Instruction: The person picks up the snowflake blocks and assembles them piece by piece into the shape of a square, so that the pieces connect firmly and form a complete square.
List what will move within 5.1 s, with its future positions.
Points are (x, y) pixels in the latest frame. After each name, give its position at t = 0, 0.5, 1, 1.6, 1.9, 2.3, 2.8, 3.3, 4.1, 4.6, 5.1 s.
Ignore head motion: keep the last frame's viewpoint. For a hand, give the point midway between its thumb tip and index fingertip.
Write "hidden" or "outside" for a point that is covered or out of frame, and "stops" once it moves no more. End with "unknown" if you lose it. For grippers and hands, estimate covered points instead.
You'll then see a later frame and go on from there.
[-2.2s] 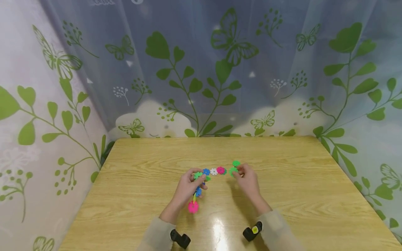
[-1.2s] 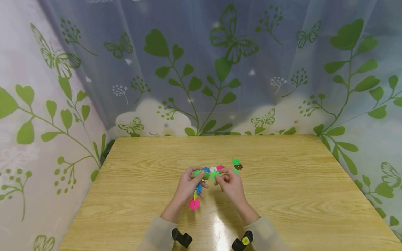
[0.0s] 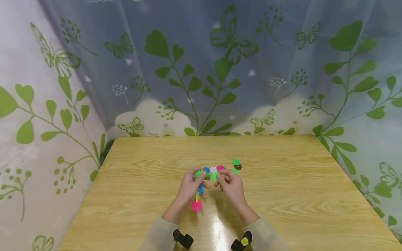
light green snowflake block: (215, 177) (213, 178) (212, 179) (212, 177) (211, 178) (210, 177) (209, 177) (209, 177) (208, 178) (207, 176) (207, 174)
light green snowflake block: (235, 172) (235, 172) (235, 172) (235, 172) (235, 172) (235, 172) (235, 172) (235, 172) (234, 171) (232, 170) (224, 173)
right hand: (217, 172) (214, 174) (214, 174) (213, 172) (212, 173) (221, 170) (229, 168) (234, 168) (233, 170) (231, 168) (223, 171)

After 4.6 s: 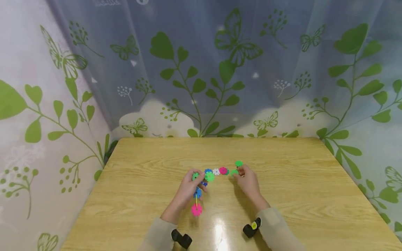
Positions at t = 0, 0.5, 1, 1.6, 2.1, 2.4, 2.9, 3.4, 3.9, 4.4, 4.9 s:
light green snowflake block: (234, 172) (226, 174) (219, 176) (219, 175) (219, 175) (219, 175) stops
right hand: (233, 170) (226, 172) (219, 174) (219, 173) (217, 175) (218, 175) (218, 175) (227, 171) (239, 164) (239, 161) (237, 160)

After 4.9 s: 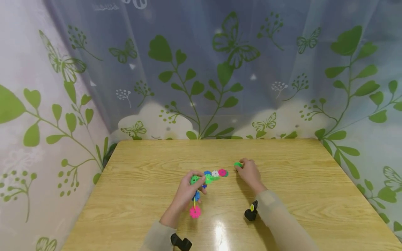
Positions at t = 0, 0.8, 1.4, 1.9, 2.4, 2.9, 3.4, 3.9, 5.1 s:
light green snowflake block: (209, 179) (209, 179) (208, 179) (208, 179) (208, 179) (208, 177) (209, 177) (209, 180) (210, 188)
light green snowflake block: (238, 165) (237, 165) (235, 169) (235, 169) (234, 172) (228, 173) (221, 176) (219, 179) (218, 178)
right hand: (236, 162) (237, 163) (241, 162) (233, 167) (234, 168) (227, 169) (223, 170) (221, 174) (219, 170)

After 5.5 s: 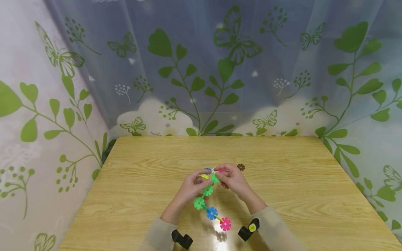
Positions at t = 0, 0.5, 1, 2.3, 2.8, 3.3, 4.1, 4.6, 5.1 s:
brown snowflake block: (241, 167) (241, 167) hidden (240, 166) (241, 167) (236, 170) (221, 174) (217, 174) (217, 172)
right hand: (215, 170) (214, 170) (227, 168) (238, 163) (238, 165) (235, 168) (221, 172) (218, 173) (217, 172)

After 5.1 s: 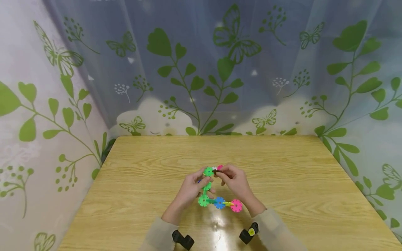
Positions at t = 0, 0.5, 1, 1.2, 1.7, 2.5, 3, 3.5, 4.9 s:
light green snowflake block: (209, 172) (210, 174) (207, 174) (206, 174) (204, 173) (201, 171) stops
brown snowflake block: (216, 172) (217, 173) (214, 175) (212, 175) (212, 173) (210, 172) (209, 173) (209, 174) (207, 172)
right hand: (217, 171) (216, 173) (215, 174) (214, 174) (215, 173) (226, 163) (221, 165) (223, 167) (217, 170)

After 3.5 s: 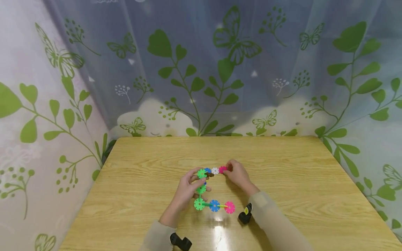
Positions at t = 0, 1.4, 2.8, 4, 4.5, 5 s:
pink snowflake block: (223, 169) (216, 172) (215, 176) (215, 176) (212, 177) (209, 177)
right hand: (224, 168) (217, 170) (214, 173) (212, 173) (210, 173) (217, 168)

